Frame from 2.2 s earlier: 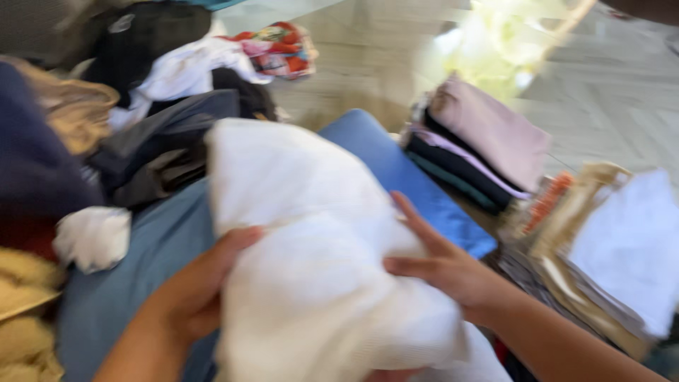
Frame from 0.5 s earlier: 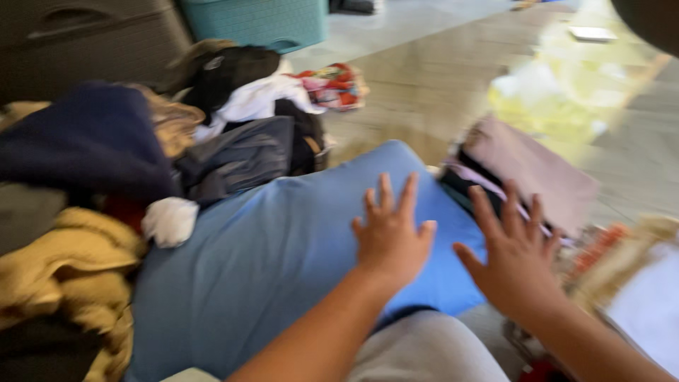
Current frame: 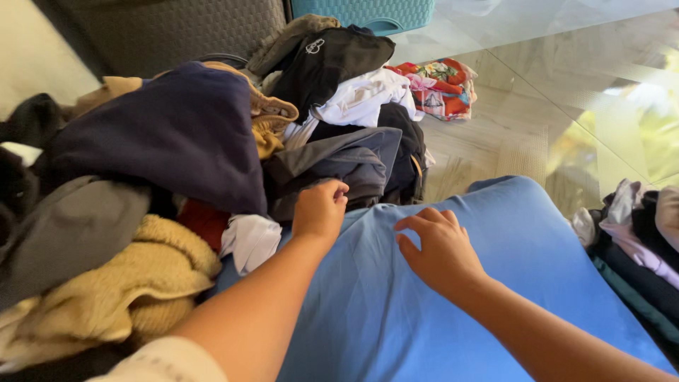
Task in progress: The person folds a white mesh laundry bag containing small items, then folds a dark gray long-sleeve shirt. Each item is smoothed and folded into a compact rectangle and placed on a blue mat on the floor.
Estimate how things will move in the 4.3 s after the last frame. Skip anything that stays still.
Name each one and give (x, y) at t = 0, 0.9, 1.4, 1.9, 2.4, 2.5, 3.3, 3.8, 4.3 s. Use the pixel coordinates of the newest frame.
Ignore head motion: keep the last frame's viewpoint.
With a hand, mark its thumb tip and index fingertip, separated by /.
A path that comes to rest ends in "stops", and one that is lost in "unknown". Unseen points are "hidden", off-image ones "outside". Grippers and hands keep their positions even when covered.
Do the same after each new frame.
dark gray long-sleeve shirt: (334, 164) (250, 79) (334, 179) (409, 275) outside outside outside outside outside
left hand: (344, 195)/(344, 186) (190, 38)/(179, 45) (352, 163)/(361, 171) (407, 294)/(394, 291) outside/(382, 328) outside/(515, 363) outside/(366, 372) (308, 366)/(327, 337) outside/(362, 367)
right hand: (401, 241)/(398, 231) (392, 207)/(388, 204) (356, 199)/(350, 200) (461, 337)/(462, 341) (633, 321)/(577, 276) outside/(466, 339) outside/(529, 355) (574, 354)/(583, 330) outside

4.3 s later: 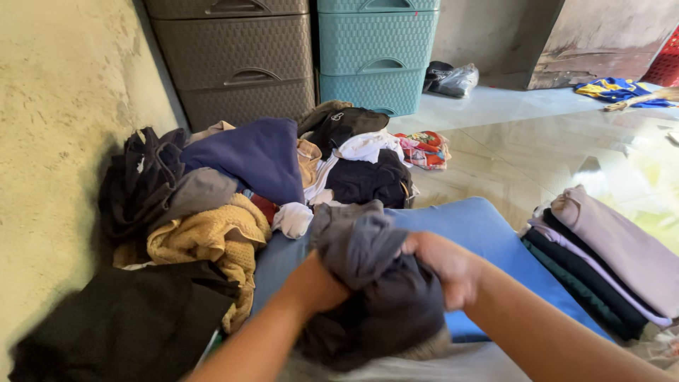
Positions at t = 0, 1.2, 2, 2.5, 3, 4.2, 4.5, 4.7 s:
dark gray long-sleeve shirt: (373, 286) (387, 290) (348, 238) (369, 205) (400, 272) (394, 237) (406, 267) (404, 264)
left hand: (360, 277)/(350, 230) (348, 251)/(371, 262) (303, 246)/(292, 244) (320, 250)/(317, 242) (368, 278)/(370, 281) (327, 210)/(315, 217) (303, 187)/(319, 200) (311, 174)/(334, 184)
right hand: (404, 253)/(379, 264) (421, 243)/(397, 245) (455, 263)/(436, 262) (464, 248)/(470, 228) (394, 299)/(405, 317) (455, 206)/(416, 216) (462, 233)/(444, 243) (476, 233)/(452, 251)

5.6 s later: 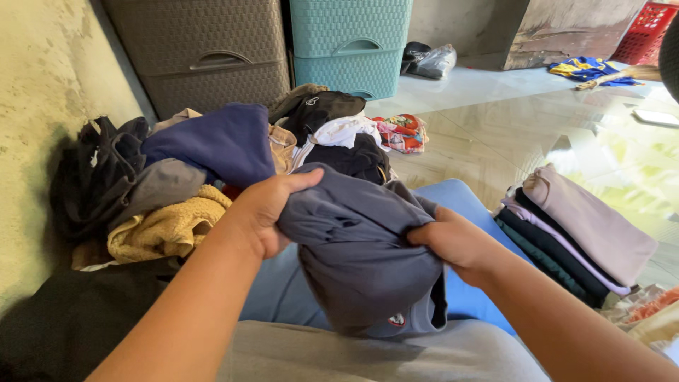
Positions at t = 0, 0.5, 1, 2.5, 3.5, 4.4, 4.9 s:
dark gray long-sleeve shirt: (366, 249) (395, 257) (388, 236) (328, 228) (365, 273) (375, 248) (411, 226)
left hand: (332, 173)/(342, 188) (362, 231)/(360, 230) (356, 191)/(388, 211) (270, 163)/(249, 170) (349, 216)/(338, 196) (359, 269)/(353, 261) (342, 204)/(338, 188)
right hand: (412, 242)/(397, 220) (412, 252)/(375, 237) (405, 218)/(379, 201) (443, 137)/(402, 159) (419, 205)/(407, 190) (365, 336)/(387, 322) (445, 168)/(441, 171)

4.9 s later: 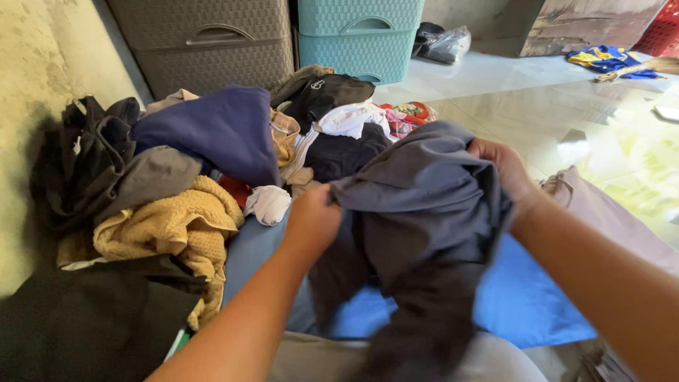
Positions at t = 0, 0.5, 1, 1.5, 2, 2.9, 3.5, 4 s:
dark gray long-sleeve shirt: (419, 228) (382, 283) (390, 285) (360, 224) (379, 248) (381, 269) (383, 247) (383, 259)
left hand: (342, 201)/(338, 182) (359, 202)/(372, 196) (371, 205)/(372, 198) (187, 196)/(193, 195) (369, 246)/(371, 238) (388, 263)/(396, 244) (260, 234)/(276, 229) (345, 233)/(359, 214)
right hand: (460, 164)/(456, 167) (414, 215)/(411, 212) (448, 241)/(444, 222) (522, 200)/(522, 197) (389, 298)/(386, 295) (417, 255)/(412, 231) (508, 199)/(520, 186) (420, 260)/(426, 258)

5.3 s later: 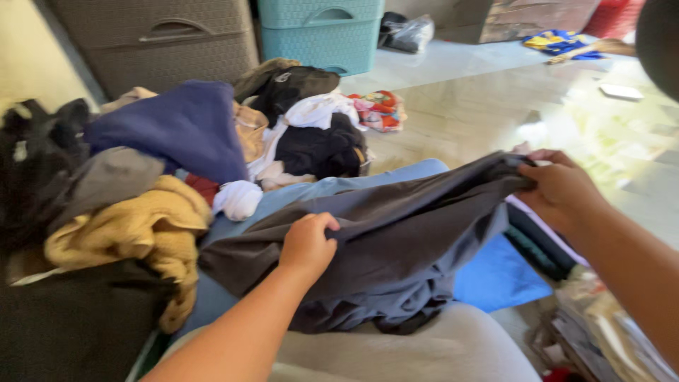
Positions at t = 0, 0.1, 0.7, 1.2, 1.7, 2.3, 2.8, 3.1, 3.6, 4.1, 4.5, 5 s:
dark gray long-sleeve shirt: (382, 249) (371, 245) (349, 243) (313, 234) (365, 271) (381, 253) (360, 261) (351, 259) (298, 128) (320, 267) (335, 253) (344, 244)
left hand: (327, 239)/(327, 221) (328, 249)/(325, 221) (197, 140)/(204, 134) outside (237, 204)/(232, 195) (385, 180)/(366, 179) (205, 243)/(192, 231) (278, 247)/(269, 226) (104, 186)/(130, 162) (123, 336)/(145, 321) (217, 261)/(205, 259) (232, 185)/(225, 179)
right hand: (521, 168)/(523, 156) (511, 178)/(505, 166) (518, 227)/(518, 214) (516, 227)/(515, 229) (482, 245)/(470, 255) (490, 227)/(489, 208) (557, 283)/(557, 285) (434, 229)/(419, 230) (523, 134)/(515, 124) (445, 231)/(452, 221) (419, 217)/(418, 208) (417, 226)/(413, 205)

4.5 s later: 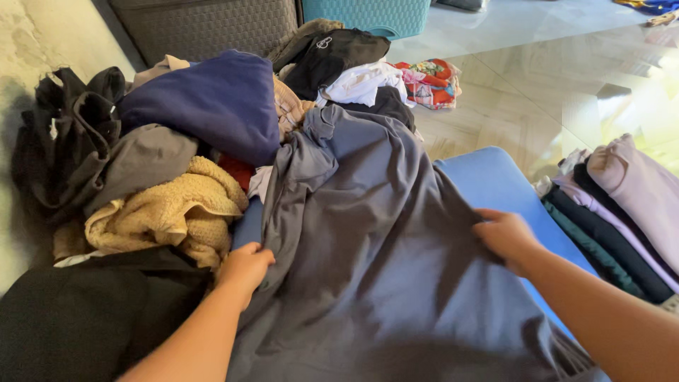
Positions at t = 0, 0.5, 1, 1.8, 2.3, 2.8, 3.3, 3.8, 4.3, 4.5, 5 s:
dark gray long-sleeve shirt: (382, 260) (394, 253) (385, 256) (390, 292) (390, 297) (407, 294) (415, 270) (379, 288) (367, 300) (370, 305) (363, 313)
left hand: (253, 258)/(241, 254) (271, 176)/(263, 167) (357, 238)/(343, 224) (314, 206)/(305, 210) (314, 248)/(314, 237) (319, 253)/(332, 242) (325, 228)/(304, 206) (357, 207)/(359, 221) (345, 203)/(325, 215) (353, 216)/(350, 234) (327, 226)/(346, 228)
right hand: (486, 227)/(484, 214) (486, 241)/(481, 214) (359, 201)/(350, 217) (427, 199)/(397, 203) (424, 200)/(404, 206) (386, 260)/(379, 232) (488, 208)/(516, 187) (377, 248)/(388, 239) (390, 209)/(385, 215) (364, 255)/(361, 239) (378, 258)/(384, 250)

